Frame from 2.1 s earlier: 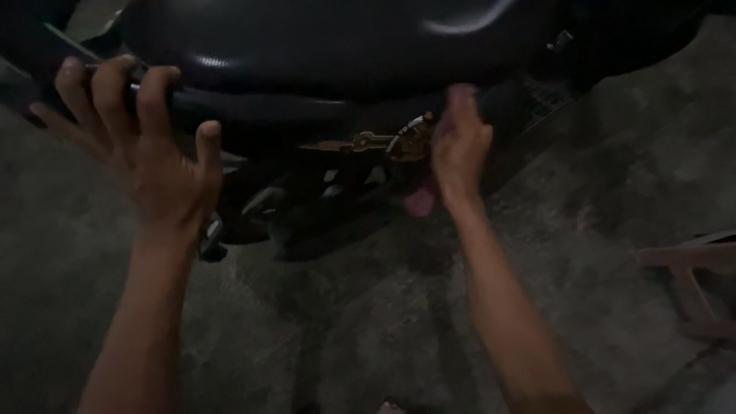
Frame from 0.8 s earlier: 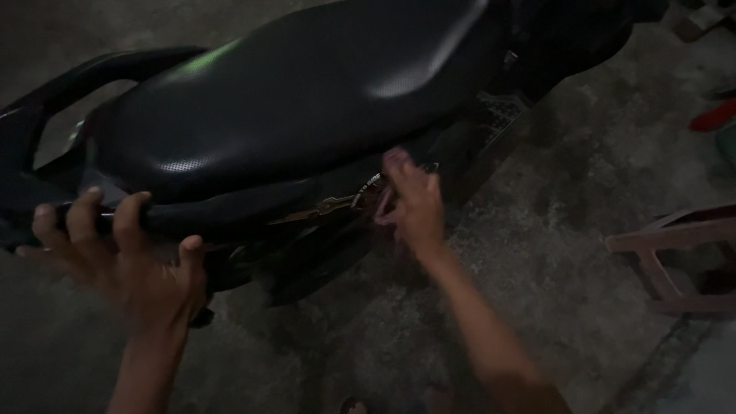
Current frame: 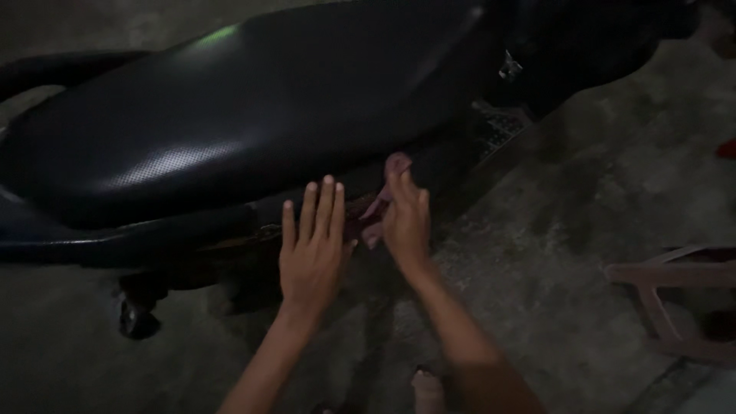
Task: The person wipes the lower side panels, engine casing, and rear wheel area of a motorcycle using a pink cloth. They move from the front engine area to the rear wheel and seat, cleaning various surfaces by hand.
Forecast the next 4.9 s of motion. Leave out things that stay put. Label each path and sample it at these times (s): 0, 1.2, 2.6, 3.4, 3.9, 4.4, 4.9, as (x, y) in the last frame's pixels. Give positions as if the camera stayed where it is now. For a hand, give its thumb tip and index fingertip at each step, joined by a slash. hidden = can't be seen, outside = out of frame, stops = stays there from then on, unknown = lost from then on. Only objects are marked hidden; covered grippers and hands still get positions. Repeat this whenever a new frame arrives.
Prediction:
pink cloth: (384, 198) (453, 178) (413, 184) (385, 207) (420, 206) (416, 205) (400, 198)
left hand: (352, 244)/(339, 189) (383, 222)/(337, 182) (360, 211)/(346, 177) (358, 207)/(349, 176) (359, 199)/(349, 174) stops
right hand: (398, 197)/(394, 165) (459, 145)/(454, 139) (433, 169)/(406, 168) (377, 210)/(398, 190) (430, 182)/(441, 166) (445, 157)/(446, 151) (397, 212)/(405, 194)

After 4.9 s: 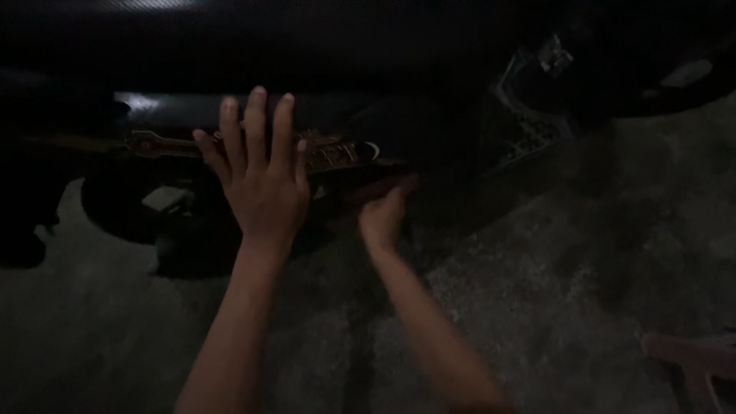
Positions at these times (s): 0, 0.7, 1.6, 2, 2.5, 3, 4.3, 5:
pink cloth: (385, 189) (398, 202) (397, 201) (400, 205) (396, 213) (397, 223) (223, 300) (197, 298)
left hand: (295, 140)/(285, 107) (369, 249)/(353, 220) (421, 288)/(417, 256) (414, 278)/(415, 254) (416, 276)/(414, 255) (396, 308)/(392, 279) (180, 303)/(159, 282) (179, 304)/(158, 283)
right hand: (378, 203)/(393, 185) (418, 202)/(419, 189) (428, 204)/(427, 193) (430, 197)/(430, 185) (419, 206)/(416, 182) (432, 226)/(429, 201) (225, 288)/(195, 265) (209, 288)/(185, 266)

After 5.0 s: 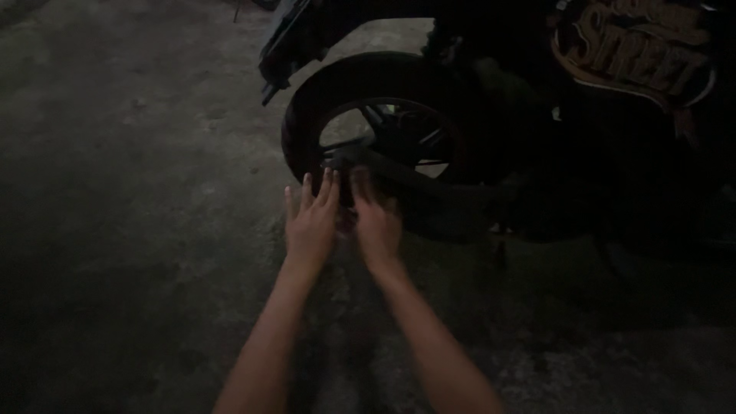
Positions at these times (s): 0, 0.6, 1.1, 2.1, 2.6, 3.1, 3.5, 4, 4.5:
pink cloth: (348, 213) (450, 228) (422, 265) (325, 226) (428, 268) (380, 223) (386, 244) (462, 252) (468, 290)
left hand: (330, 210)/(333, 173) (325, 213)/(331, 172) (322, 221)/(334, 170) (304, 244)/(297, 213) (333, 230)/(331, 196) (337, 219)/(347, 184) (338, 223)/(348, 184) (341, 225)/(348, 188) (346, 269)/(344, 240)
right hand: (362, 211)/(361, 172) (427, 224)/(430, 190) (458, 234)/(474, 211) (322, 191)/(311, 164) (430, 251)/(422, 240) (396, 226)/(389, 190) (415, 232)/(407, 205) (478, 259)/(474, 247) (473, 267)/(480, 259)

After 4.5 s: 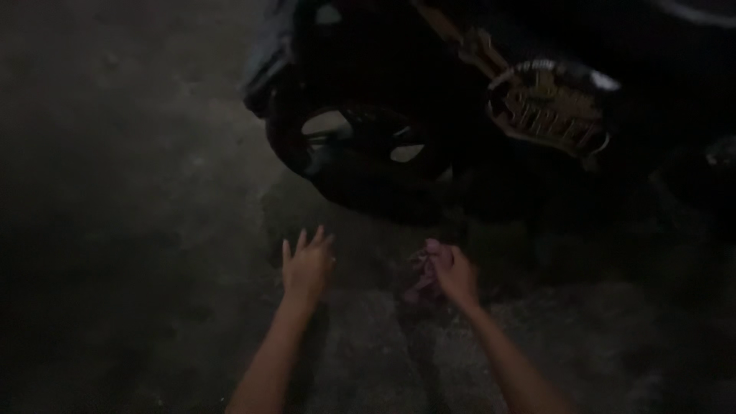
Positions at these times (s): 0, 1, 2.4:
pink cloth: (428, 273) (405, 285) (264, 182)
left hand: (330, 259)/(329, 234) (244, 289)/(236, 284) (151, 119)/(136, 77)
right hand: (433, 256)/(441, 247) (422, 282)/(436, 255) (275, 183)/(303, 176)

